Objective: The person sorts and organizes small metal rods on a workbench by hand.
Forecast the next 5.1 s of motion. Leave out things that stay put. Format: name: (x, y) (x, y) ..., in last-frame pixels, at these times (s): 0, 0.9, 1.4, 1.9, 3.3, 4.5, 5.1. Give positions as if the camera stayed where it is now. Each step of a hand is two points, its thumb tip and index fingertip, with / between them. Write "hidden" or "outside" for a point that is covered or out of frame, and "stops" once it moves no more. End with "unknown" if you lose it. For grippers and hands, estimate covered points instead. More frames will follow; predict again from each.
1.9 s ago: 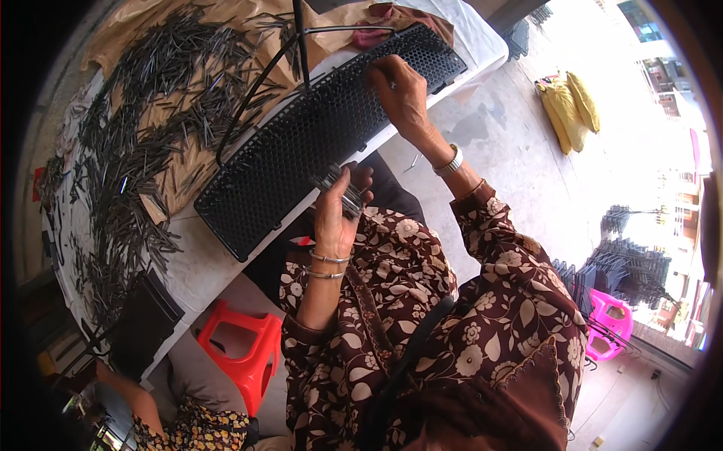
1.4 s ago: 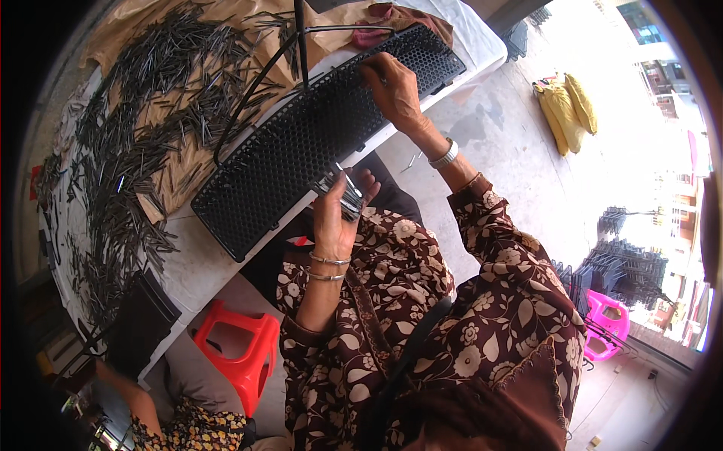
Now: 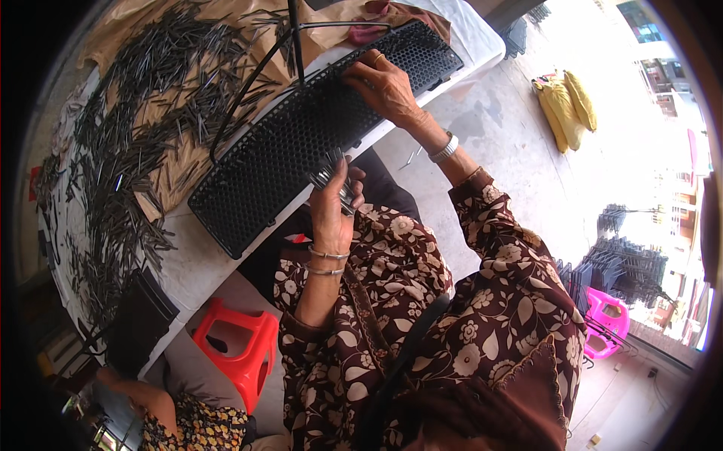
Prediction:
small dark metal rod: hidden hidden hidden hidden (325, 154) (344, 163) (354, 107)
right hand: (349, 82)/(347, 75) (346, 147)/(347, 147) (360, 104)/(358, 103) (349, 80)/(350, 74) (340, 144)/(337, 139) (341, 147)/(338, 147) (361, 92)/(361, 88)

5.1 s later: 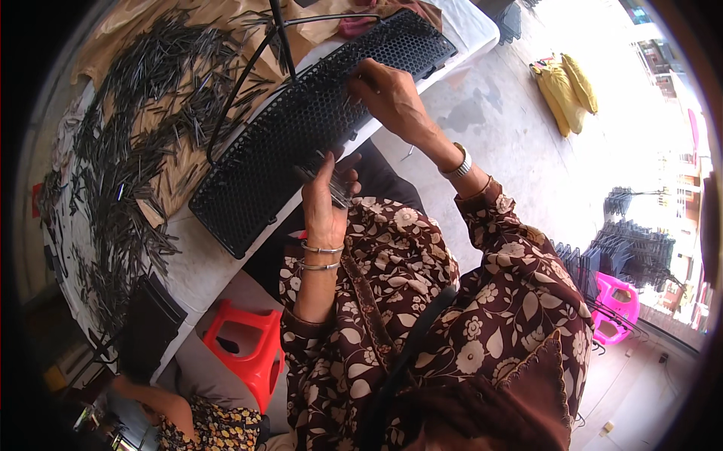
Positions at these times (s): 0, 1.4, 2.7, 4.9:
right hand: (354, 85)/(353, 81) (333, 107)/(330, 90) (335, 89)/(334, 77) (334, 79)/(338, 73)

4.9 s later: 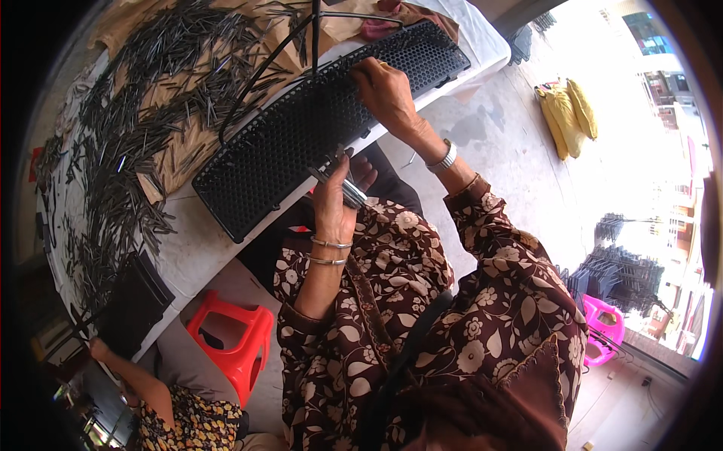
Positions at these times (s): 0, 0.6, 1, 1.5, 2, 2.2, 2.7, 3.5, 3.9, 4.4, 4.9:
bundle of small dark metal rods: (341, 183) (339, 176) (334, 175) (335, 173) (338, 176) (337, 176) (334, 173) (334, 173) (338, 177) (335, 175) (329, 173)
right hand: (355, 76)/(358, 71) (350, 84)/(347, 72) (344, 137)/(339, 129) (348, 137)/(347, 136) (354, 81)/(356, 75) (355, 81)/(355, 75) (347, 87)/(347, 79) (345, 141)/(343, 140) (352, 80)/(354, 76) (349, 84)/(351, 77) (348, 94)/(345, 83)

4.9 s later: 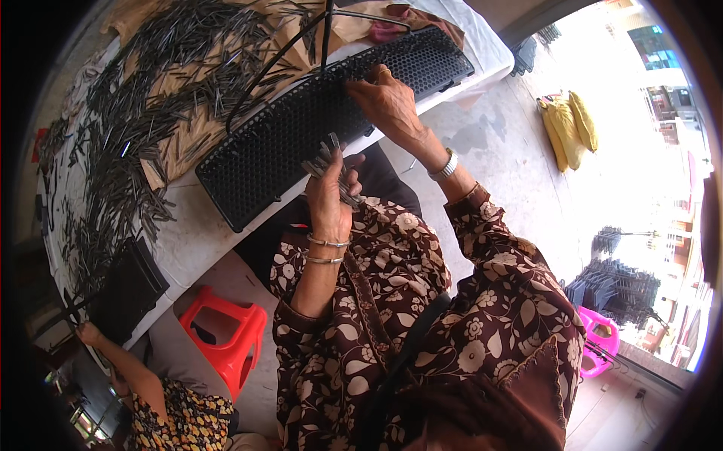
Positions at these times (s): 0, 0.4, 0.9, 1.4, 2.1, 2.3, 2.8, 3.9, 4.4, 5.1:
bundle of small dark metal rods: (332, 169) (331, 170) (331, 173) (337, 179) (329, 172) (325, 171) (323, 174) (337, 180) (340, 182) (330, 176)
right hand: (354, 94)/(352, 83) (343, 138)/(338, 134) (348, 111)/(347, 108) (343, 79)/(345, 74) (331, 84)/(330, 75) (331, 89)/(328, 80) (333, 136)/(330, 134) (336, 84)/(341, 78) (336, 81)/(341, 75) (327, 93)/(325, 83)

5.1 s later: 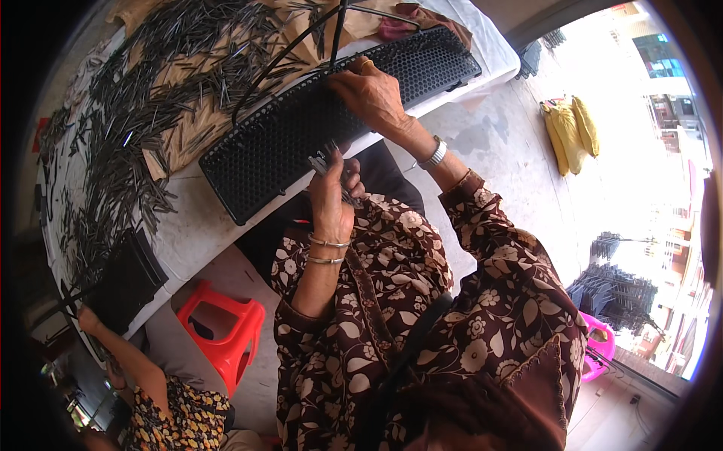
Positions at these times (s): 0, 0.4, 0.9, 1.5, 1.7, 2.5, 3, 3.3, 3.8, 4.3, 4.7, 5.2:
bundle of small dark metal rods: (334, 171) (327, 166) (331, 172) (334, 174) (332, 170) (329, 174) (326, 171) (326, 173) (326, 173) (324, 178) (321, 172) (315, 170)
small dark metal rod: hidden hidden hidden hidden hidden (345, 133) (344, 154) (343, 167) (340, 152) hidden hidden hidden
right hand: (335, 88)/(333, 77) (340, 137)/(333, 128) (365, 95)/(365, 90) (355, 87)/(353, 80) (351, 87)/(348, 77) (348, 119)/(349, 114) (342, 135)/(343, 126) (343, 143)/(340, 141) (344, 133)/(342, 134) (339, 83)/(341, 78) (329, 94)/(329, 82) (330, 140)/(325, 138)

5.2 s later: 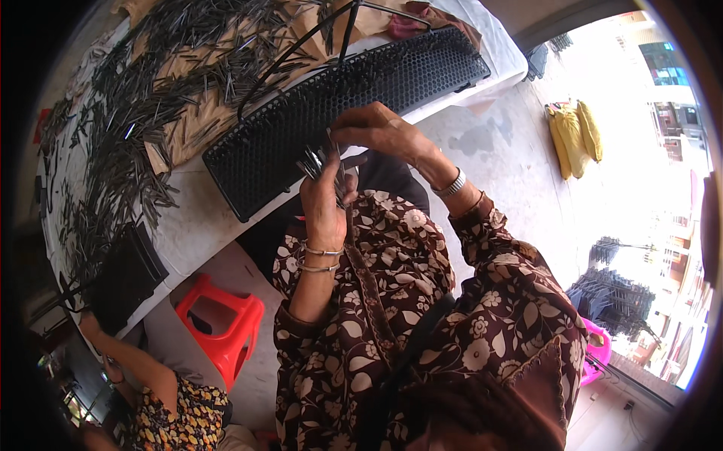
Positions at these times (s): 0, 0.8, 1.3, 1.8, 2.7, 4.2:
bundle of small dark metal rods: (322, 169) (324, 172) (324, 172) (334, 182) (332, 181) (327, 170)
small dark metal rod: (333, 141) (346, 166) (341, 146) hidden hidden hidden
right hand: (338, 139)/(332, 137) (341, 142)/(339, 141) (345, 134)/(343, 135) (345, 80)/(345, 74) (340, 85)/(340, 79) (346, 137)/(344, 134)

